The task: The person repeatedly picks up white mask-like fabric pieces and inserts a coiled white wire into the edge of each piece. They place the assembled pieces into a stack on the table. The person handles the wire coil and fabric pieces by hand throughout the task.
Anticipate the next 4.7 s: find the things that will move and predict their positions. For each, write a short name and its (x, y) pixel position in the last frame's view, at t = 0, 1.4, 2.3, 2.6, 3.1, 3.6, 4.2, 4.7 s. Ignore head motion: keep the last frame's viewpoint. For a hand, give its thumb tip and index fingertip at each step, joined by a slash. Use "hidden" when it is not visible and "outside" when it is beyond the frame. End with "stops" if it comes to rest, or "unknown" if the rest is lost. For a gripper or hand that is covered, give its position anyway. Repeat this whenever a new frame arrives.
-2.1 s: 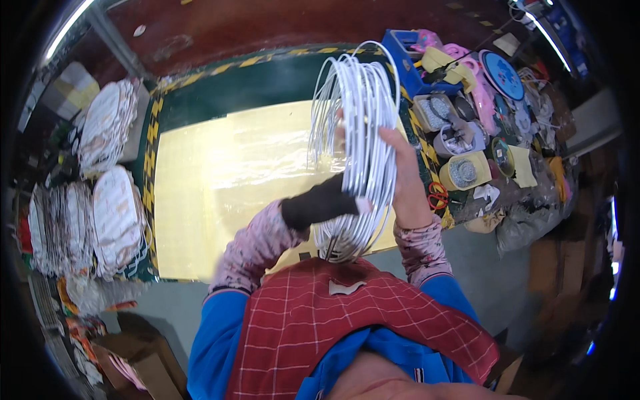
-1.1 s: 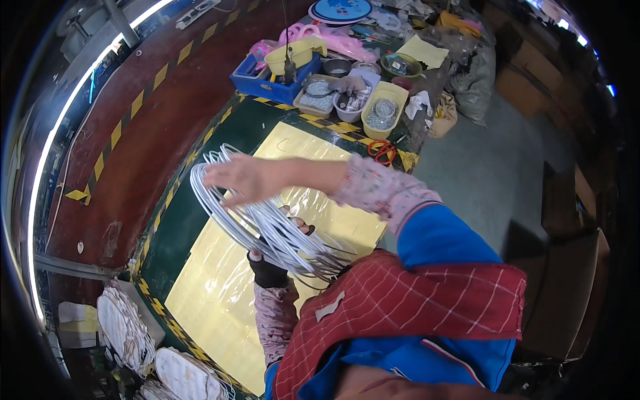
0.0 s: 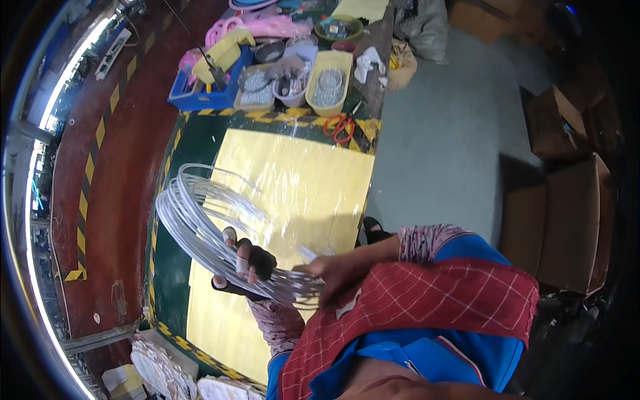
bundle of white wires: (220, 250) outside outside outside (418, 8) (414, 17) (420, 27) (416, 22)
black round cloth piece: hidden (360, 20) (360, 20) (360, 20) (360, 20) (360, 20) (360, 23) outside
left hand: (217, 281)/(226, 241) outside/(474, 2) (437, 1)/outside (422, 16)/(409, 13) (428, 23)/(421, 23) (425, 39)/(420, 40) (422, 41)/(421, 42) (421, 43)/(421, 43)
right hand: (325, 308)/(293, 287) outside outside outside outside (391, 3)/outside (364, 32)/(353, 25) (337, 2)/(338, 9)

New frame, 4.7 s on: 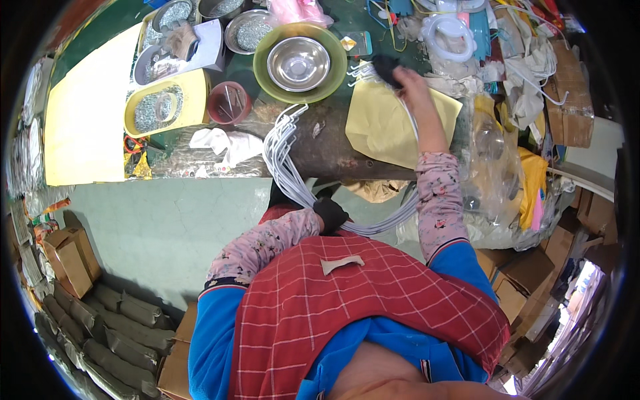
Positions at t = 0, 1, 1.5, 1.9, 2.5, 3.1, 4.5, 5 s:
bundle of white wires: (400, 215) (373, 223) (384, 220) (376, 209) (335, 174) (353, 175) (353, 175) hidden
green basin with steel bowl inside: (299, 63) (306, 56) (352, 26) (359, 0) (359, 0) (359, 0) (359, 0) hidden
black round cloth piece: (387, 69) (397, 29) (397, 29) (397, 29) (397, 29) (397, 29) hidden hidden
small teal and black box: (354, 44) (354, 44) (333, 36) outside outside outside hidden hidden
left hand: (338, 224)/(342, 222) (335, 212)/(327, 208) (333, 217)/(333, 213) (309, 198)/(312, 191) (282, 127)/(295, 126) (272, 181)/(277, 167) (274, 302)/(275, 300) (281, 266)/(283, 264)
right hand: (398, 69)/(390, 74) (341, 77)/(350, 79) (386, 46)/(380, 49) (405, 63)/(405, 58) (379, 181)/(373, 177) (422, 165)/(416, 166) (221, 154)/(216, 137) (163, 229)/(161, 229)

